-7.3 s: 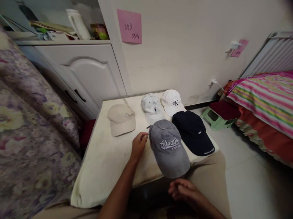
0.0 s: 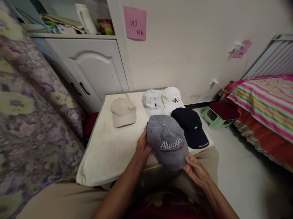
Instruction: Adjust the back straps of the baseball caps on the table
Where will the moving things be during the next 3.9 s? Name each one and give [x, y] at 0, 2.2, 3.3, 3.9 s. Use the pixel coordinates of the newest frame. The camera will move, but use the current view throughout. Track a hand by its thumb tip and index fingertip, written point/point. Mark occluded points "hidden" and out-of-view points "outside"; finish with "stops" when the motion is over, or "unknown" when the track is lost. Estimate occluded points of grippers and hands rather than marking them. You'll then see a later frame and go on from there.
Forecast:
left hand: [148, 127]/[153, 126] [151, 138]/[150, 133] [139, 141]/[139, 141] [133, 140]/[133, 140]
right hand: [185, 156]/[181, 149] [180, 167]/[179, 166] [168, 166]/[164, 170] [166, 163]/[163, 169]

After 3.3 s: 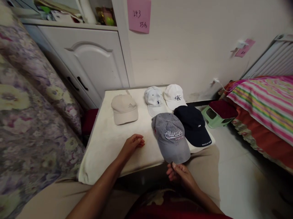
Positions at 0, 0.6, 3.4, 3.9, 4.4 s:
beige baseball cap: [125, 109] [125, 109] [125, 125] [125, 147] [123, 166]
left hand: [142, 139]/[142, 138] [136, 137]/[136, 137] [121, 146]/[116, 142] [113, 164]/[109, 159] [101, 152]/[98, 150]
right hand: [173, 163]/[168, 168] [171, 161]/[166, 166] [137, 152]/[136, 150] [141, 152]/[135, 151] [147, 171]/[140, 164]

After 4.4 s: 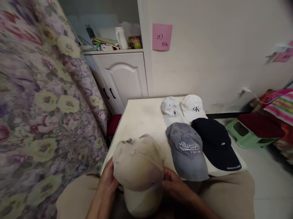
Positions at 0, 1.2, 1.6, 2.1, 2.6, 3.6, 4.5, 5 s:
beige baseball cap: [140, 172] [150, 195] [153, 202] [160, 205] [155, 206] outside outside [152, 216]
left hand: [122, 154]/[120, 151] [134, 167]/[134, 166] [141, 168]/[143, 167] [150, 168]/[153, 170] [136, 169]/[137, 173] [134, 180]/[140, 182] [134, 177]/[138, 181] [138, 174]/[137, 179]
right hand: [161, 183]/[154, 173] [171, 172]/[167, 164] [167, 164]/[168, 163] [150, 172]/[153, 164] [170, 144]/[163, 151] [150, 173]/[148, 179] [144, 175]/[145, 182] [147, 174]/[147, 179]

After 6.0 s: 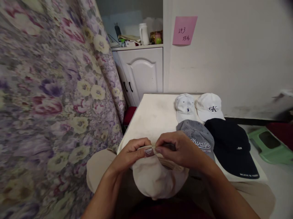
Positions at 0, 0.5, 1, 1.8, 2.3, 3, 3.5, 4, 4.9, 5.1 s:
left hand: [152, 149]/[148, 155] [153, 148]/[149, 155] [154, 148]/[148, 154] [154, 148]/[149, 154] [155, 146]/[149, 153] [155, 147]/[150, 152] [155, 146]/[150, 152] [154, 147]/[149, 153] [157, 152]/[150, 157] [158, 153]/[149, 159]
right hand: [158, 151]/[156, 154] [158, 151]/[157, 155] [158, 149]/[156, 149] [155, 148]/[158, 147] [157, 147]/[158, 145] [158, 147]/[160, 143] [156, 145]/[159, 142] [158, 146]/[161, 148] [164, 151]/[168, 156] [162, 152]/[167, 157]

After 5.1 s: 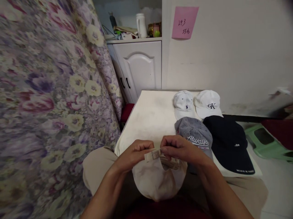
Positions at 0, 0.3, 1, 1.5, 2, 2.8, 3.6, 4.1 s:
beige baseball cap: [159, 176] [158, 176] [158, 177] [158, 177] [158, 177] [157, 174] [154, 171] [159, 175]
left hand: [156, 151]/[147, 158] [157, 152]/[147, 159] [158, 152]/[149, 159] [159, 150]/[147, 158] [154, 144]/[145, 158] [153, 153]/[150, 157] [148, 149]/[146, 148] [163, 152]/[160, 147]
right hand: [161, 151]/[165, 156] [161, 152]/[165, 155] [158, 154]/[165, 156] [155, 157]/[159, 155] [156, 158]/[159, 155] [160, 148]/[159, 151] [162, 143]/[162, 145] [164, 151]/[166, 146]

